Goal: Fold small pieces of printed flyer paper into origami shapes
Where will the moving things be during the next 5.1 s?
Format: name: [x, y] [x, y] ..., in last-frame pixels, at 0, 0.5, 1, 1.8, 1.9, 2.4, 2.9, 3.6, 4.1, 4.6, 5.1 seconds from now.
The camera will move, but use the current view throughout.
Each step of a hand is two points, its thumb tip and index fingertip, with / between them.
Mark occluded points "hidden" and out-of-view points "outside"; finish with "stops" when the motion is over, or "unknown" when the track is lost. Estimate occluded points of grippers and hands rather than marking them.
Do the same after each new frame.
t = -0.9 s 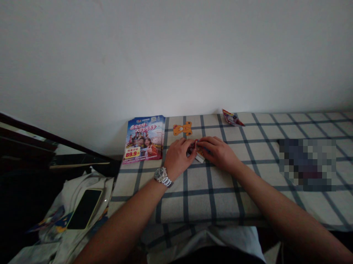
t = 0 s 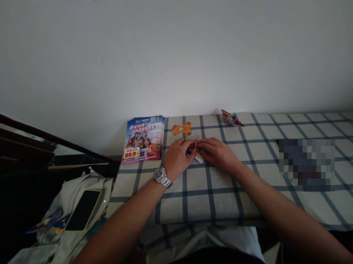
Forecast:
right hand: [200, 152]/[195, 149] [201, 152]/[195, 148] [201, 153]/[196, 150] [204, 151]/[200, 147] [203, 151]/[200, 148] [202, 150]/[200, 141] [203, 150]/[203, 145] [205, 148]/[205, 143] [206, 146]/[205, 145] stops

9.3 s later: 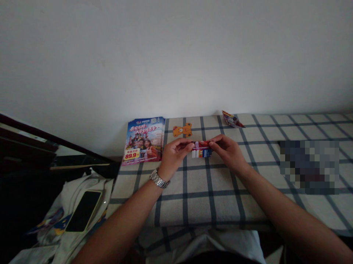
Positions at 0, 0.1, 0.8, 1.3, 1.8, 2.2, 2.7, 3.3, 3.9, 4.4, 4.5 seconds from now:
small folded flyer paper: [201, 149] [201, 149] [199, 149] [199, 150] [197, 152] [198, 157] [200, 156] [202, 158] stops
left hand: [195, 145]/[193, 143] [195, 145]/[193, 144] [195, 146]/[192, 145] [194, 146]/[192, 146] [193, 144]/[192, 143] [198, 147]/[199, 146] [199, 150]/[200, 146] [199, 151]/[202, 148] stops
right hand: [210, 144]/[210, 144] [210, 144]/[210, 144] [209, 145]/[209, 145] [209, 146]/[209, 146] [206, 150]/[205, 147] [204, 153]/[202, 150] [206, 149]/[207, 147] stops

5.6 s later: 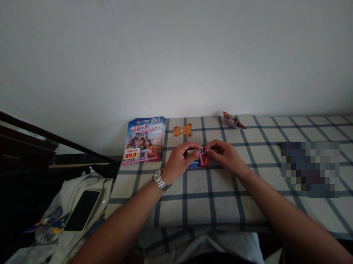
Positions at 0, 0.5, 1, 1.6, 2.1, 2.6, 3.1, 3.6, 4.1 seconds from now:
left hand: [199, 153]/[202, 150] [199, 153]/[202, 150] [199, 153]/[202, 150] [199, 149]/[197, 150] [199, 150]/[196, 153] [195, 146]/[195, 148] [195, 147]/[194, 151] [199, 151]/[199, 152] [200, 153]/[200, 153]

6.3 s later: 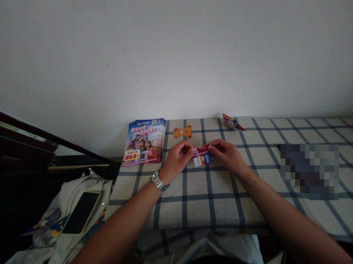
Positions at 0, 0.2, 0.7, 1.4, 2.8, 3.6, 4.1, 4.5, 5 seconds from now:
small folded flyer paper: [202, 155] [203, 157] [201, 161] [201, 163] [199, 159] stops
left hand: [196, 149]/[194, 151] [198, 151]/[198, 151] [202, 155]/[200, 154] [202, 155]/[199, 159] [197, 151]/[194, 150] [198, 152]/[195, 150] [198, 151]/[193, 151] [198, 152]/[193, 151] [198, 153]/[197, 153]
right hand: [208, 148]/[207, 147] [208, 149]/[206, 149] [205, 153]/[204, 153] [205, 154]/[204, 155] [206, 152]/[205, 155] [208, 149]/[206, 152] [207, 148]/[206, 151] [207, 150]/[206, 152] [206, 151]/[204, 154]

